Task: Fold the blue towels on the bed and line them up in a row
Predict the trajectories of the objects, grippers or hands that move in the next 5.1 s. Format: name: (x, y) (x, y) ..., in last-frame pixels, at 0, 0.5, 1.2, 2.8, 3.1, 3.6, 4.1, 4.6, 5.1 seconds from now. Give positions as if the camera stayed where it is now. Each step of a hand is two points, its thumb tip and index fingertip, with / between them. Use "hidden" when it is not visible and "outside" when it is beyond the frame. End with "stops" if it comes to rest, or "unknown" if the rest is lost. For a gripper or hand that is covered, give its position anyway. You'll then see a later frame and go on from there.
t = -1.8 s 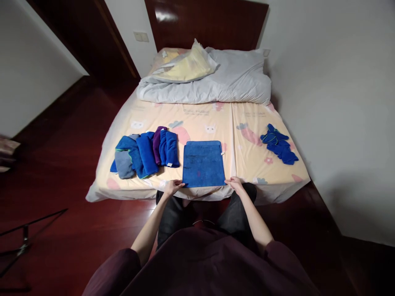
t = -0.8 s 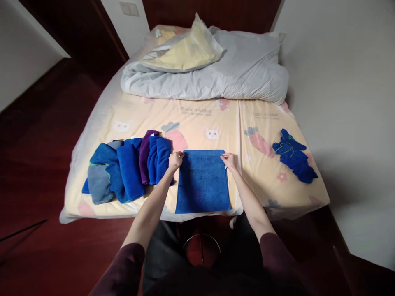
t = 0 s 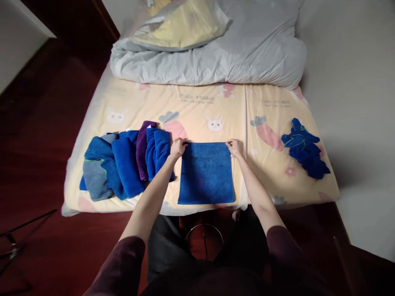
small square blue towel: (207, 173) (205, 166) (206, 163) (206, 171) (205, 174) (205, 173) (205, 171) (205, 173) (205, 175)
left hand: (186, 145)/(188, 142) (184, 138)/(184, 136) (199, 158)/(196, 147) (179, 193)/(180, 197) (181, 196)/(178, 199) (183, 201)/(182, 194) (180, 194)/(182, 191) (178, 193)/(179, 192) (178, 193)/(179, 194)
right hand: (225, 144)/(226, 144) (223, 141)/(226, 141) (212, 154)/(216, 144) unknown

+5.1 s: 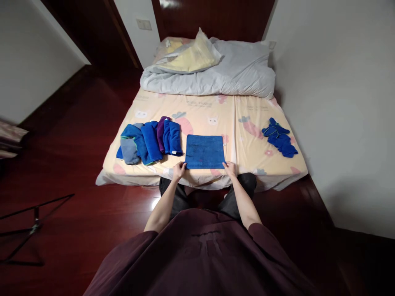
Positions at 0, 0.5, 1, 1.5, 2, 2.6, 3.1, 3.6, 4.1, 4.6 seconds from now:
left hand: (186, 163)/(186, 165) (186, 163)/(186, 166) (186, 163)/(186, 164) (186, 163)/(185, 162) (192, 172)/(194, 164) (189, 167)/(194, 163) (187, 167)/(187, 165) (187, 164)/(185, 164) stops
right hand: (222, 161)/(226, 167) (223, 164)/(226, 168) (224, 162)/(224, 165) (224, 161)/(224, 163) (220, 170)/(217, 164) (223, 166)/(217, 163) (221, 165)/(222, 167) stops

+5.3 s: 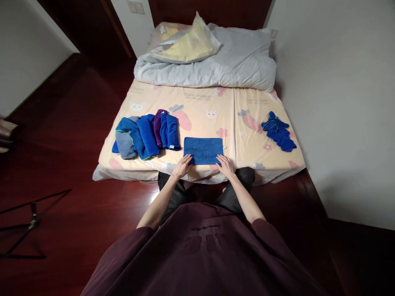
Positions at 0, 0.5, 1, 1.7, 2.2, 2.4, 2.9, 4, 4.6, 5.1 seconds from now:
small square blue towel: (203, 151) (204, 151) (203, 152) (204, 156) (204, 156) (204, 156) (204, 156) (204, 155) (204, 160) (204, 161)
left hand: (191, 165)/(193, 157) (190, 161)/(194, 155) (187, 163)/(193, 160) (187, 161)/(186, 160) (185, 160)/(184, 158) (185, 160)/(184, 158) (184, 160)/(184, 156) (188, 162)/(193, 158) (185, 162)/(184, 162) (185, 160)/(184, 161)
right hand: (218, 163)/(215, 157) (221, 161)/(215, 156) (223, 163)/(217, 159) (221, 161)/(222, 161) (222, 159)/(223, 161) (222, 159)/(223, 161) (224, 159)/(224, 157) (224, 162)/(217, 158) (222, 161)/(222, 160) (221, 159)/(224, 163)

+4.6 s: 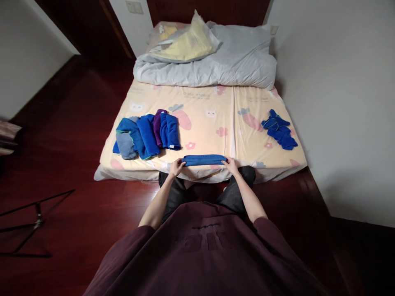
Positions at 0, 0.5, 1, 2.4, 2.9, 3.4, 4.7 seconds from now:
small square blue towel: (204, 160) (204, 161) (203, 160) (194, 148) (163, 141) (163, 142) (168, 137)
left hand: (185, 162)/(185, 162) (185, 159)/(184, 161) (184, 158)/(184, 160) (194, 143)/(192, 140) (164, 140)/(164, 136) (161, 140)/(162, 137) (191, 181)/(195, 177)

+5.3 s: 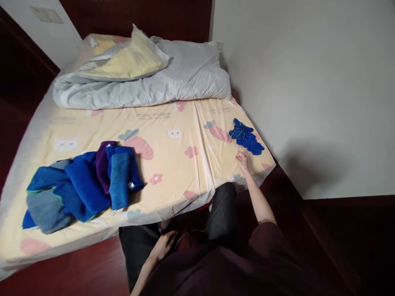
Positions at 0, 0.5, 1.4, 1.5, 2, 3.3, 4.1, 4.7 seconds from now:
long blue towel with green trim: (243, 133) (243, 130) (200, 176) (197, 181) (183, 199) outside (184, 199) (200, 162)
right hand: (235, 155)/(237, 150) (230, 138)/(230, 134) (180, 235)/(175, 226) (188, 222)/(183, 220) (213, 179)/(208, 172) (227, 242)/(230, 243) (293, 168)/(292, 161) (263, 125)/(264, 123)

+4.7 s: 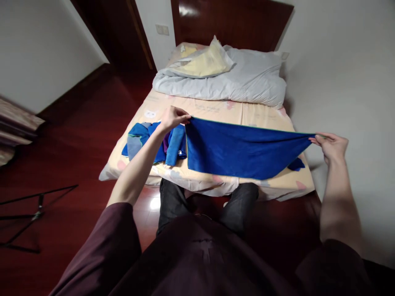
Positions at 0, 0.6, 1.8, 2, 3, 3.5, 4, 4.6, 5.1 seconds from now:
long blue towel with green trim: (241, 150) (240, 142) (232, 153) (235, 149) stops
left hand: (196, 116)/(190, 117) (190, 140)/(190, 140) (195, 168)/(192, 170) (206, 157)/(207, 153) (205, 162)/(209, 155) (205, 162)/(208, 155) (213, 162)/(213, 155) (220, 152)/(219, 145) (218, 146)/(217, 140)
right hand: (313, 135)/(315, 133) (293, 153)/(292, 153) (272, 184)/(267, 182) (245, 157)/(244, 150) (236, 162)/(234, 155) (255, 165)/(257, 159) (258, 165)/(262, 159) stops

